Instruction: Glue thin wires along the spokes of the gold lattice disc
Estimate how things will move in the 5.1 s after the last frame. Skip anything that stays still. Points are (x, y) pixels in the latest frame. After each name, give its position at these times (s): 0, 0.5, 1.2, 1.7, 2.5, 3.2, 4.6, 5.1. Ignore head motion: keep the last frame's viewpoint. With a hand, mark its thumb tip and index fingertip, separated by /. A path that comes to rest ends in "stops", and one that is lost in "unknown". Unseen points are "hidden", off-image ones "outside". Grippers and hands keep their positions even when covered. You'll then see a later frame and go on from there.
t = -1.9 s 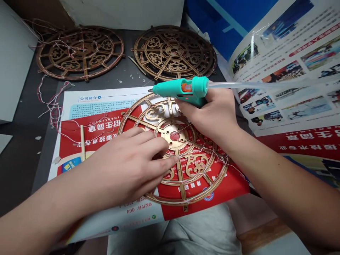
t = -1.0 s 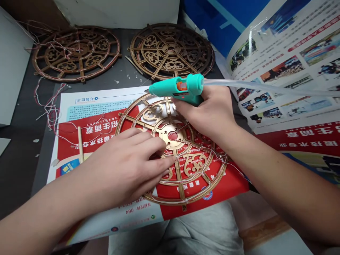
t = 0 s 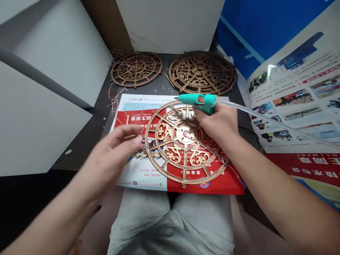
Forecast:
gold lattice disc with thin wires: (186, 137) (186, 135) (187, 135) (186, 131) (182, 120) (179, 119) (178, 123) (181, 124)
teal hot glue gun: (200, 101) (203, 99) (209, 99) (209, 97) (208, 96) (205, 106) (201, 111) (197, 112)
left hand: (144, 135)/(141, 128) (145, 151)/(138, 140) (139, 141)/(137, 135) (145, 136)/(146, 130) (160, 125)/(152, 128) (160, 125)/(150, 125) (159, 127)/(154, 130) unknown
right hand: (193, 108)/(196, 109) (195, 107)/(197, 105) (196, 107)/(201, 106) (197, 105)/(201, 105) (191, 124)/(198, 93) (189, 130)/(201, 103) (187, 127)/(198, 107) (187, 130)/(193, 111)

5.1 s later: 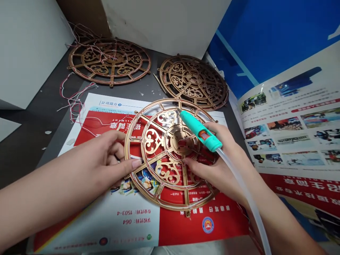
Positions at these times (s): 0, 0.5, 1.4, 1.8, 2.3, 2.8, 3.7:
gold lattice disc with thin wires: (180, 146) (180, 146) (181, 146) (182, 146) (179, 146) (183, 147) (194, 126)
teal hot glue gun: (202, 132) (197, 131) (197, 134) (196, 133) (195, 132) (202, 130) (220, 121)
right hand: (189, 155)/(195, 130) (188, 158)/(193, 125) (191, 159)/(194, 127) (191, 158)/(194, 129) (191, 158)/(195, 127) (193, 159)/(201, 123) (196, 142)/(212, 114)

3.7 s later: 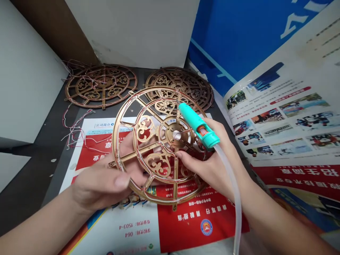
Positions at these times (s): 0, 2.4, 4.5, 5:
teal hot glue gun: (199, 127) (220, 130) (218, 197) (219, 197)
left hand: (136, 179)/(156, 143) (157, 167)/(160, 131) (155, 179)/(158, 137) (158, 175)/(163, 141)
right hand: (182, 149)/(192, 121) (193, 139)/(197, 137) (213, 197)/(204, 176) (214, 194)/(207, 180)

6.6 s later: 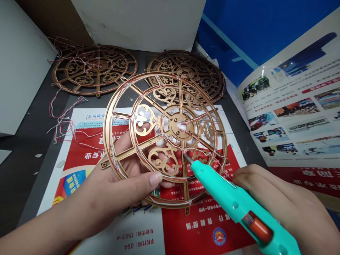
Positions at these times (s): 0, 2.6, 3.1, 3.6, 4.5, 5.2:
gold lattice disc with thin wires: (178, 131) (160, 124) (179, 181) (187, 220) stops
teal hot glue gun: (243, 208) hidden (233, 55) (208, 67) (198, 73) (188, 85)
left hand: (164, 179)/(165, 134) (125, 153)/(143, 116) (101, 189)/(147, 146) (118, 222)/(162, 176) (122, 226)/(147, 197) (126, 223)/(167, 179)
right hand: (231, 196)/(233, 196) outside/(326, 72) (214, 69)/(213, 78) (197, 80)/(198, 85) (192, 93)/(201, 92) (186, 97)/(204, 96)

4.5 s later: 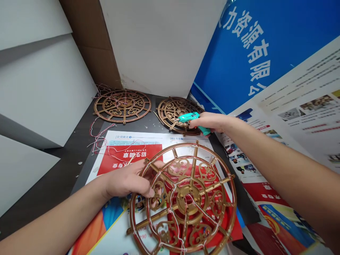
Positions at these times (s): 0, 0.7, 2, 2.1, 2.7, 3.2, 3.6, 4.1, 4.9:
gold lattice disc with thin wires: (188, 199) (188, 199) (190, 203) (189, 211) (190, 213) (197, 192) (197, 178) (193, 164) (190, 165)
teal hot glue gun: (192, 119) (186, 124) (190, 129) (190, 136) (192, 141) stops
left hand: (153, 200)/(163, 188) (156, 197)/(175, 179) (158, 204)/(176, 191) (158, 212)/(173, 204) (159, 215)/(172, 209) (160, 192)/(175, 173) (161, 181)/(173, 164) (167, 176)/(176, 166) (170, 180)/(182, 159)
right hand: (188, 127)/(194, 126) (184, 128)/(196, 129) (191, 134)/(197, 135) (192, 141)/(198, 140) (203, 154)/(206, 145) (244, 143)/(241, 145) (247, 153)/(246, 154) unknown

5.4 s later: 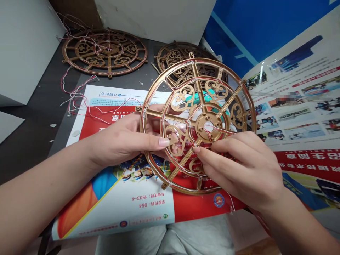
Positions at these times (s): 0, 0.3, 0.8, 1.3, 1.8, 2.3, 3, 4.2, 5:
left hand: (176, 144)/(194, 114) (176, 144)/(193, 115) (178, 145)/(195, 125) (175, 145)/(193, 117) (176, 142)/(188, 133) (175, 142)/(184, 137) (176, 143)/(190, 125) (176, 144)/(187, 133) (174, 143)/(189, 121)
right hand: (203, 156)/(198, 152) (205, 155)/(201, 151) (203, 155)/(200, 153) (203, 153)/(199, 153) (203, 152)/(199, 150) (203, 151)/(198, 146) (198, 141)/(202, 147) (207, 145)/(204, 145) (204, 153)/(196, 151)

